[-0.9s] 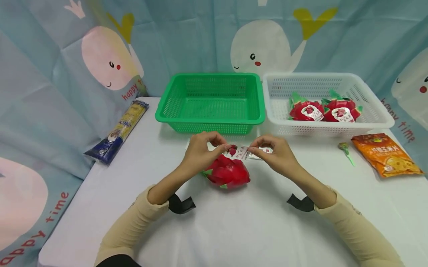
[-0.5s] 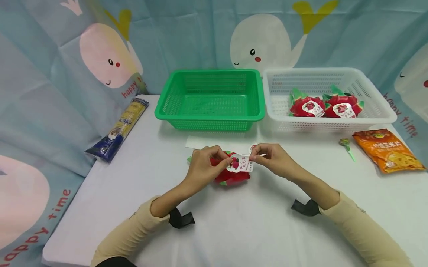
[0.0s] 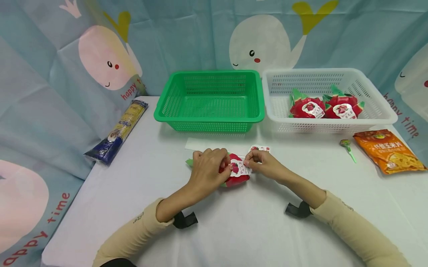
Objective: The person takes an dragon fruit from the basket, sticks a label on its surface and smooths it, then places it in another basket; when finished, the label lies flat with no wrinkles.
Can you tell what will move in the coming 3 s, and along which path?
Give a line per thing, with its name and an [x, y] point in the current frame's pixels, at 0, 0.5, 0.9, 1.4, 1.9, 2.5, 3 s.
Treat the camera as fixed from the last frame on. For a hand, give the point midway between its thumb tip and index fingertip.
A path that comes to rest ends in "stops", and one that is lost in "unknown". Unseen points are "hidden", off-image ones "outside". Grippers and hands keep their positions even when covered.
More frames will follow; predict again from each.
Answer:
dragon fruit label sticker: [240, 168] [238, 164] [234, 164] stops
right hand: [241, 165] [237, 156] [237, 164] [232, 162] [233, 176] [238, 175] [239, 170]

